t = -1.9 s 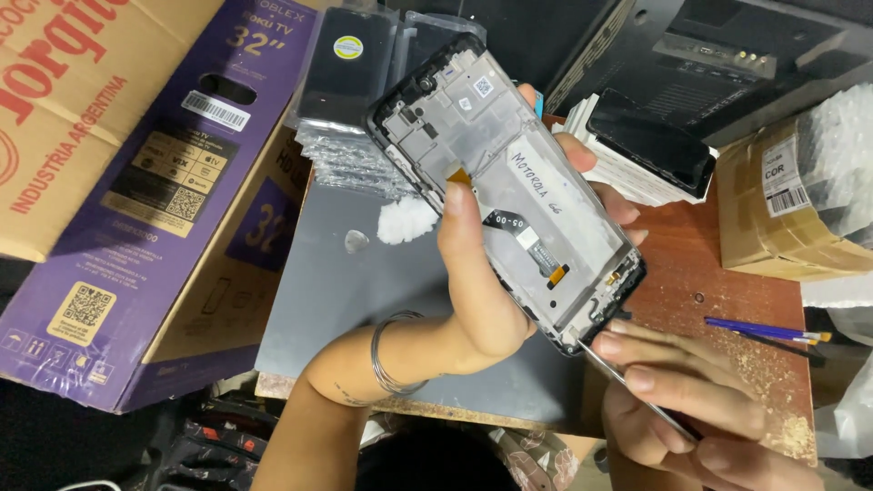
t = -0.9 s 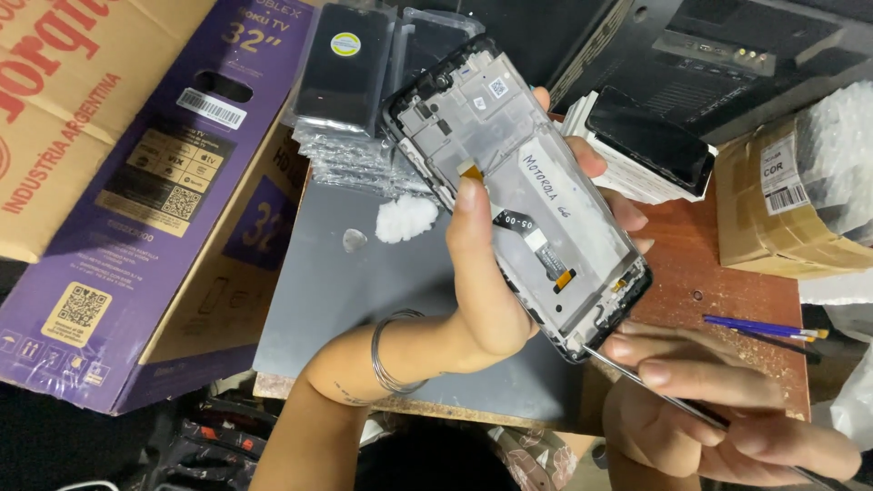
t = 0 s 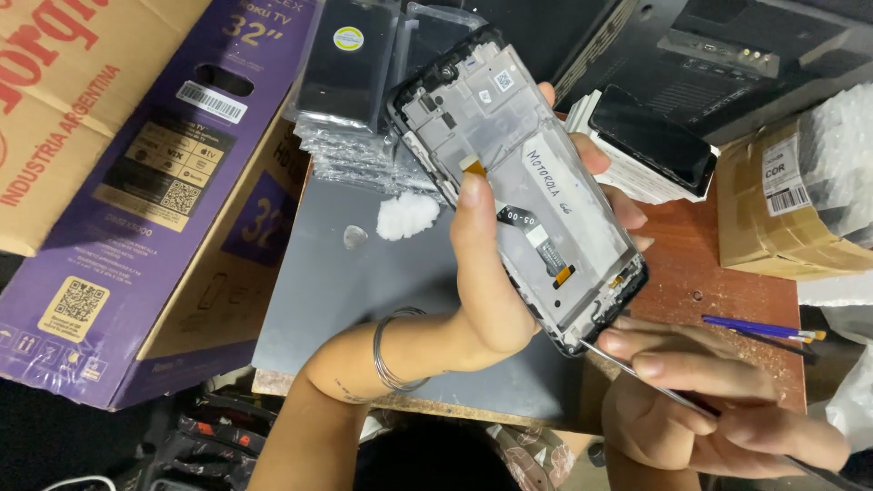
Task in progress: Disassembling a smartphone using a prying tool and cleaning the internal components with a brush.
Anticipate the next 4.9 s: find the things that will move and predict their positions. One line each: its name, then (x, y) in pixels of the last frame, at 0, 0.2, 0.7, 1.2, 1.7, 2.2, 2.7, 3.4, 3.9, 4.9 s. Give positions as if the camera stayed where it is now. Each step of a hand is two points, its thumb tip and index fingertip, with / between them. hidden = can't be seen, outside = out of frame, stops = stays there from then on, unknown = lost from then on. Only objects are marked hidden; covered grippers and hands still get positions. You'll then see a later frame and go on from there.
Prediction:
smartphone screen and frame assembly: (516, 191) (508, 186) (509, 188) (514, 191) (516, 192) (542, 194) (545, 210) (505, 198) (527, 187) (529, 199)
metal tweezers: (709, 411) (694, 409) (656, 409) (639, 407) (661, 386) (779, 417) (792, 380) (823, 377) (762, 413) (779, 431)
left hand: (467, 183)/(548, 97) (459, 182)/(540, 96) (449, 173)/(537, 97) (454, 174)/(538, 103) (462, 182)/(545, 105) (473, 131)/(597, 103) (475, 127)/(635, 118) (418, 146)/(587, 94) (471, 170)/(592, 80) (466, 237)/(628, 111)
right hand: (746, 455)/(693, 406) (669, 404)/(646, 373) (632, 371)/(648, 375) (639, 404)/(636, 364) (652, 387)/(668, 356) (775, 419)/(830, 428) (779, 379)/(820, 395) (842, 390)/outside (784, 441)/(824, 417) (789, 441)/(776, 398)

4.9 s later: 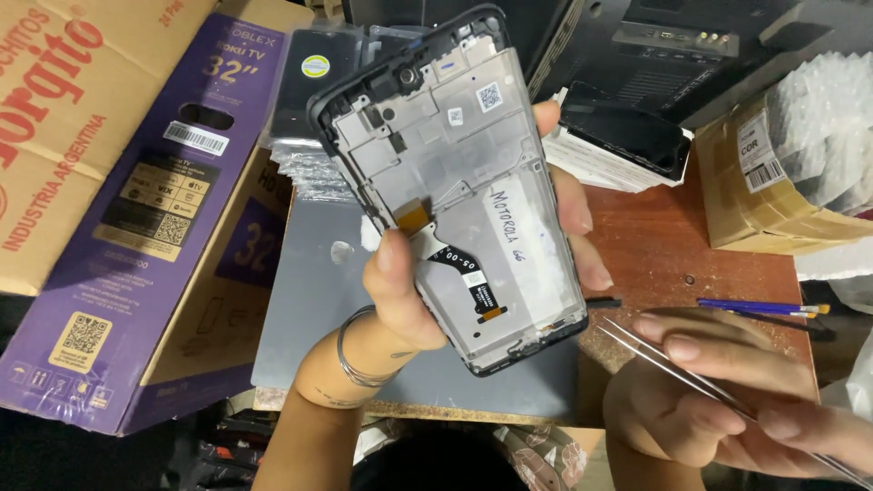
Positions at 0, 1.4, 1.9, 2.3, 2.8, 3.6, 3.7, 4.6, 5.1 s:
smartphone screen and frame assembly: (457, 202) (586, 257) (594, 269) (594, 272) (612, 286) (642, 299) (642, 300) (642, 294) (646, 305)
metal tweezers: (730, 405) (721, 384) (701, 374) (673, 387) (730, 397) (743, 402) (738, 400) (745, 390) (736, 401)
left hand: (391, 242)/(548, 110) (561, 305)/(642, 271) (597, 319)/(668, 241) (599, 323)/(676, 237) (620, 331)/(654, 321) (635, 344)/(662, 327) (635, 343)/(658, 331) (639, 333)/(668, 321) (640, 347)/(656, 338)
right hand: (733, 413)/(731, 373) (708, 391)/(722, 374) (681, 361)/(679, 294) (641, 396)/(683, 396) (719, 405)/(756, 423) (734, 409)/(768, 433) (729, 410)/(765, 430) (730, 384)/(771, 413) (725, 410)/(771, 427)

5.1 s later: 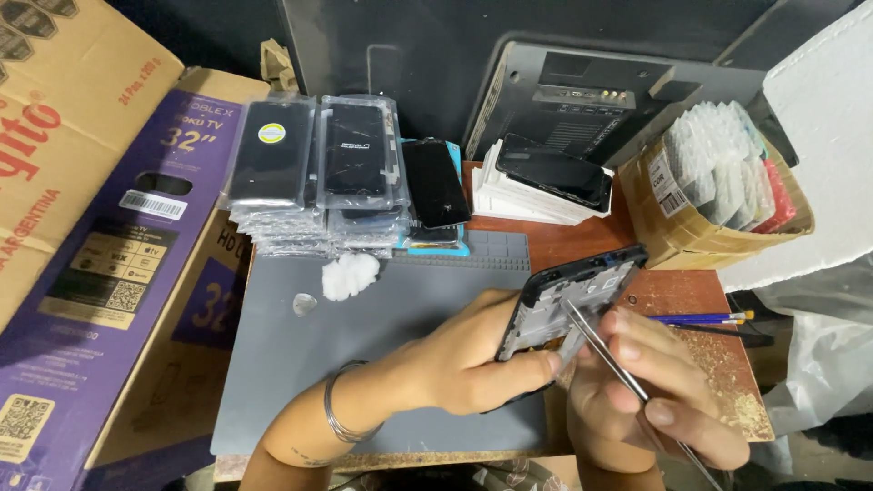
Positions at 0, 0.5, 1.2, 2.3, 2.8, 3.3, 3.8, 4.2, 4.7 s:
smartphone screen and frame assembly: (559, 319) (558, 321) (568, 323) (531, 318) (526, 316) (521, 307) (512, 302) (505, 294) (536, 324)
metal tweezers: (641, 394) (638, 391) (656, 396) (778, 382) (772, 384) (757, 380) (745, 377) (731, 375) (665, 395)
left hand: (556, 356)/(572, 347) (556, 358)/(573, 349) (565, 360)/(585, 354) (539, 351)/(586, 334) (533, 348)/(583, 332) (529, 341)/(577, 319) (517, 336)/(568, 312) (519, 331)/(569, 299) (540, 361)/(574, 334)
right hand: (631, 402)/(672, 413) (629, 402)/(671, 408) (648, 413)/(685, 416) (776, 365)/(780, 347) (766, 360)/(765, 348) (751, 355)/(751, 345) (733, 352)/(733, 340) (718, 350)/(721, 340) (643, 393)/(693, 405)

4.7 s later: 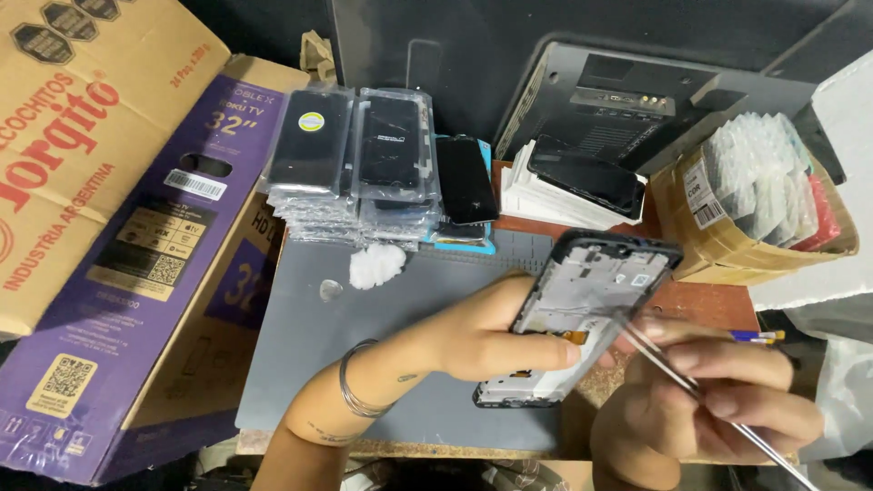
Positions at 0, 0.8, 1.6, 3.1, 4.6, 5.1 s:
smartphone screen and frame assembly: (573, 316) (585, 344) (588, 343) (579, 345) (576, 354) (567, 353)
metal tweezers: (703, 394) (704, 388) (702, 393) (659, 374) (629, 376) (631, 376)
left hand: (576, 352)/(610, 328) (595, 370)/(585, 360) (594, 370)/(584, 362) (594, 371)/(583, 369) (581, 382)/(598, 385) (580, 379)/(558, 373)
right hand: (682, 390)/(731, 407) (662, 356)/(706, 388) (664, 361)/(712, 395) (632, 367)/(677, 380) (608, 377)/(641, 396) (635, 393)/(633, 380)

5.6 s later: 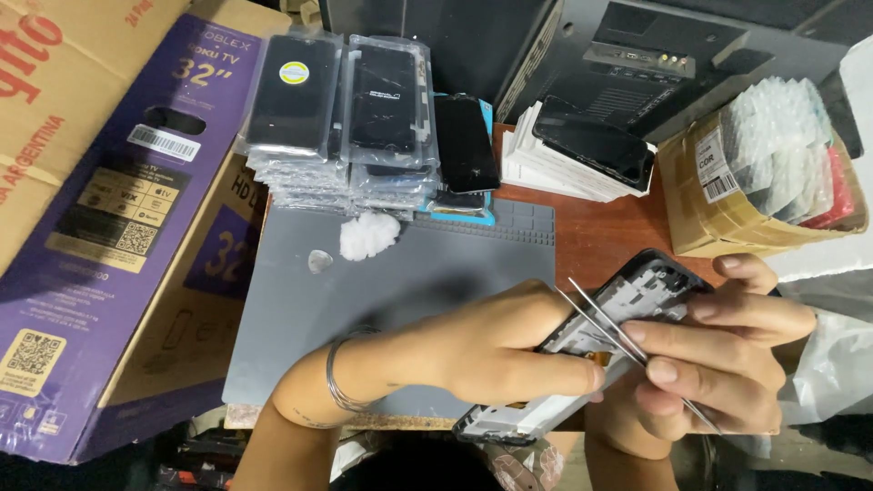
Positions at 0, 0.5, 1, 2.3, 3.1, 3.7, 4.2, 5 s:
smartphone screen and frame assembly: (582, 346) (579, 355) (581, 360) (590, 349) (535, 266) (547, 275) (552, 306) (547, 305)
metal tweezers: (641, 357) (633, 358) (638, 350) (678, 343) (575, 334) (541, 331) (577, 299) (675, 212)
left hand: (593, 374)/(551, 365) (588, 379)/(558, 377) (594, 382)/(584, 393) (619, 363)/(624, 372) (542, 208)/(599, 257) (507, 283)/(580, 284) (529, 339)/(605, 240) (553, 302)/(603, 283)
right hand: (668, 409)/(654, 370) (654, 383)/(638, 367) (655, 384)/(654, 361) (698, 377)/(707, 363) (500, 323)/(500, 306) (534, 332)/(538, 320) (530, 332)/(538, 317) (652, 261)/(669, 208)

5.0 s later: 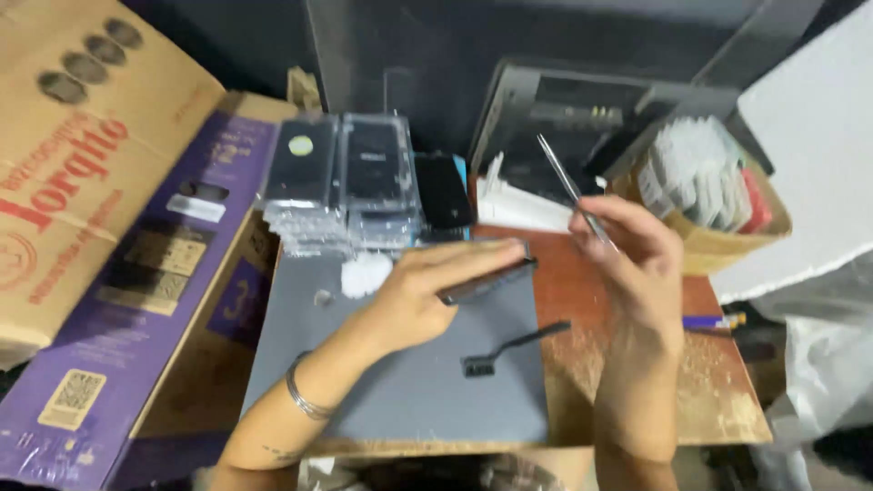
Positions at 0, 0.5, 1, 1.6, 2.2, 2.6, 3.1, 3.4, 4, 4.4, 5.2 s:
smartphone screen and frame assembly: (484, 277) (509, 226) (508, 213) (480, 218) (493, 255) (492, 238) (484, 230) (481, 229) (484, 242) (488, 240) (490, 232)
metal tweezers: (587, 211) (662, 250) (634, 221) (636, 237) (613, 231) (639, 260) (635, 269) (635, 270) (625, 242) (613, 243) (601, 235)
left hand: (491, 277)/(517, 253) (465, 241)/(551, 199) (479, 222)/(538, 184) (459, 226)/(524, 199) (475, 256)/(534, 237) (509, 240)/(534, 224) (512, 238)/(530, 218) (503, 235)/(529, 220) (513, 252)/(534, 242) (515, 248)/(534, 232) (481, 242)/(521, 210)
right hand: (579, 251)/(583, 210) (697, 258)/(666, 249) (618, 226)/(641, 221) (607, 234)/(631, 239) (601, 237)/(616, 234) (623, 264)/(642, 261) (617, 272)/(640, 271) (615, 269)/(641, 272) (606, 253)/(628, 249) (592, 257)/(614, 249) (571, 250)/(590, 240)

